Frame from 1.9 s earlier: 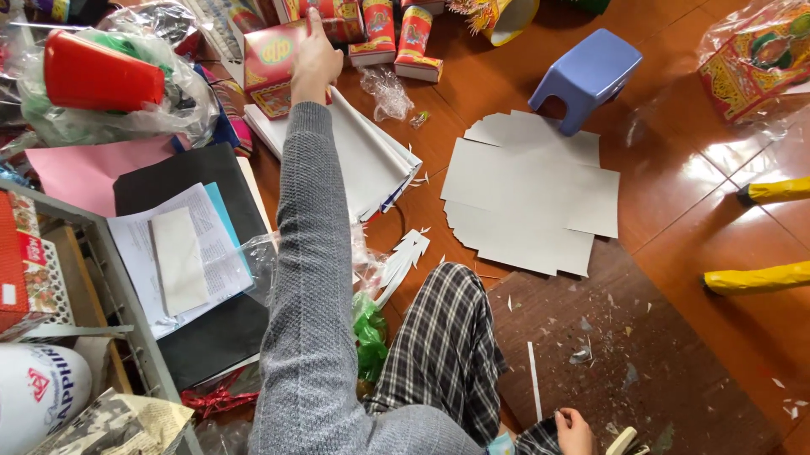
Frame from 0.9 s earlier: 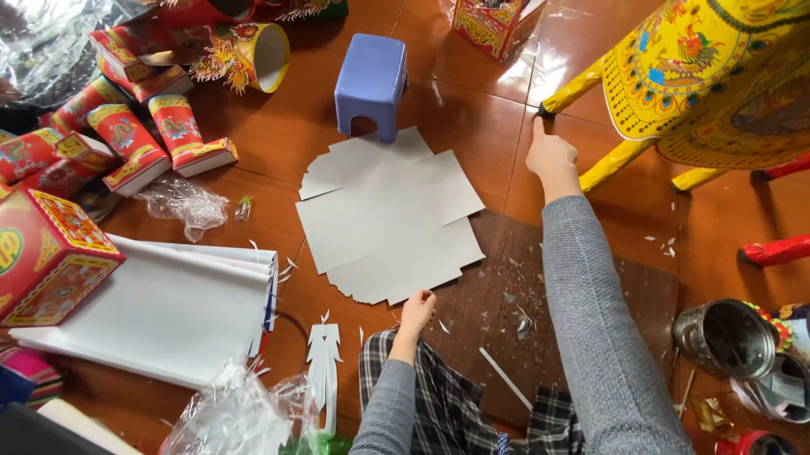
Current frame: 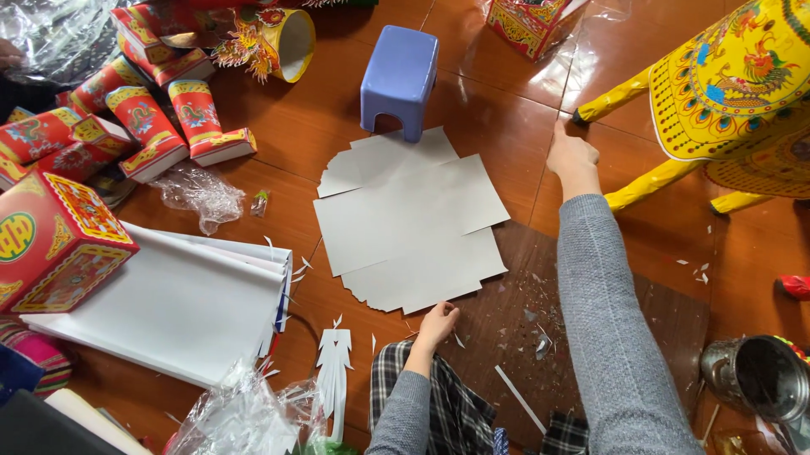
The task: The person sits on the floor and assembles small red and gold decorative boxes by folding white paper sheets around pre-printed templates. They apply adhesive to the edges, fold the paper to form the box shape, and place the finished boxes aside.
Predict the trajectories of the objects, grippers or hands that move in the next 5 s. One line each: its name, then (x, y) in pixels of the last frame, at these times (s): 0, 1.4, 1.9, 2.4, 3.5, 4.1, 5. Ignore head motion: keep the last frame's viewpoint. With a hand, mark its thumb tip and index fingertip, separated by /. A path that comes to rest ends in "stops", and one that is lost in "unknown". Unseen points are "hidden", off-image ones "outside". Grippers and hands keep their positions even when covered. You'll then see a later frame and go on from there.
thin pale blade-like strip: (520, 398) (520, 398) (520, 398) hidden (506, 376) stops
left hand: (461, 312)/(457, 311) (457, 309)/(453, 311) (457, 309)/(453, 310) (457, 311)/(457, 315) (439, 343)/(442, 343) stops
right hand: (557, 158)/(559, 123) (553, 158)/(557, 138) (533, 193)/(542, 169) (496, 348)/(499, 322) (510, 396)/(511, 372) stops

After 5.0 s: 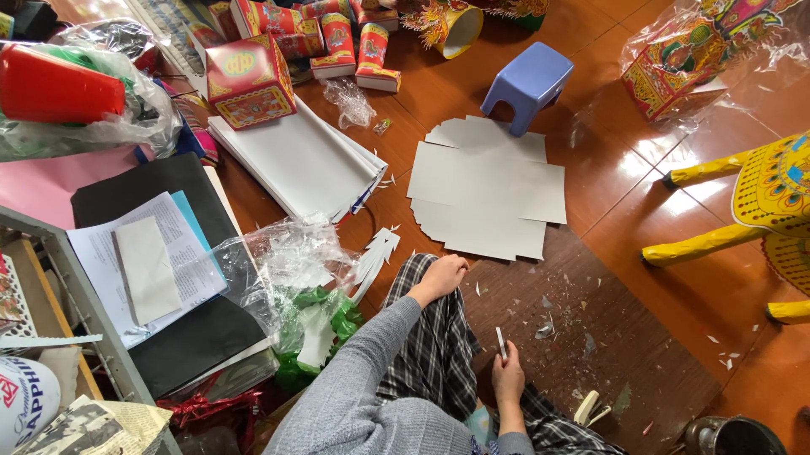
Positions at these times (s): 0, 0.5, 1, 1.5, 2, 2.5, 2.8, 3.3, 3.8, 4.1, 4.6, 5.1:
left hand: (466, 267)/(467, 272) (466, 266)/(468, 271) (466, 267)/(468, 272) (466, 268)/(467, 273) (466, 268)/(467, 273) (465, 267)/(466, 273) (466, 268)/(466, 273) (428, 254)/(423, 254) (440, 241)/(438, 236) (457, 264)/(468, 244) (448, 255)/(460, 247) (452, 256)/(464, 251)
right hand: (498, 355)/(507, 340) (499, 355)/(507, 340) (499, 355)/(507, 340) (499, 355)/(508, 340) (499, 355)/(507, 340) (499, 354)/(507, 340) (499, 354)/(508, 340) (499, 355)/(508, 341) (495, 360)/(503, 345) (494, 357)/(502, 344) (497, 351)/(499, 343) (505, 339)/(507, 334)

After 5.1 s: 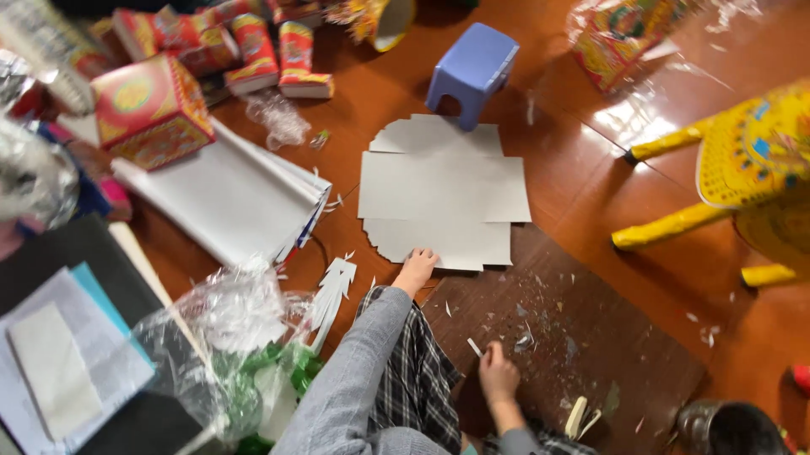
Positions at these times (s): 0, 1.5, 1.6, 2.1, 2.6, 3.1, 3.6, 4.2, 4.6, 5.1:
thin pale blade-like strip: (476, 349) (484, 364) stops
right hand: (491, 350)/(492, 343) (578, 184)/(605, 157) (581, 185)/(606, 158) (589, 188)/(613, 162) (590, 175)/(615, 146) (588, 176)/(612, 147) (593, 178)/(611, 147) (589, 173)/(603, 143) (574, 164)/(592, 140) (578, 171)/(590, 141)

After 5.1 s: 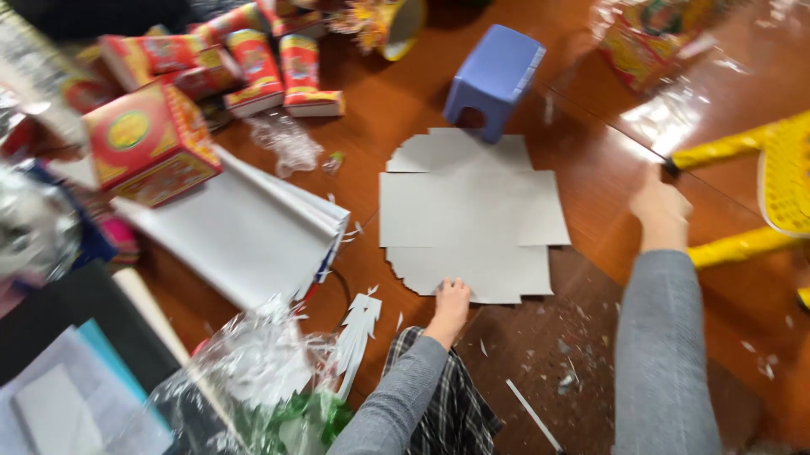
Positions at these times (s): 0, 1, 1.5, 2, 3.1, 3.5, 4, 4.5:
white die-cut cardboard template: (472, 216) (473, 214) (473, 246) (497, 305) (512, 333) stops
thin pale blade-like strip: (533, 415) (533, 415) (525, 403) (525, 385) (527, 381) (529, 383) (529, 384) (530, 392)
left hand: (460, 302)/(464, 291) (463, 283)/(465, 281) (461, 303)/(467, 299) (484, 360)/(491, 362) (493, 384)/(497, 384) stops

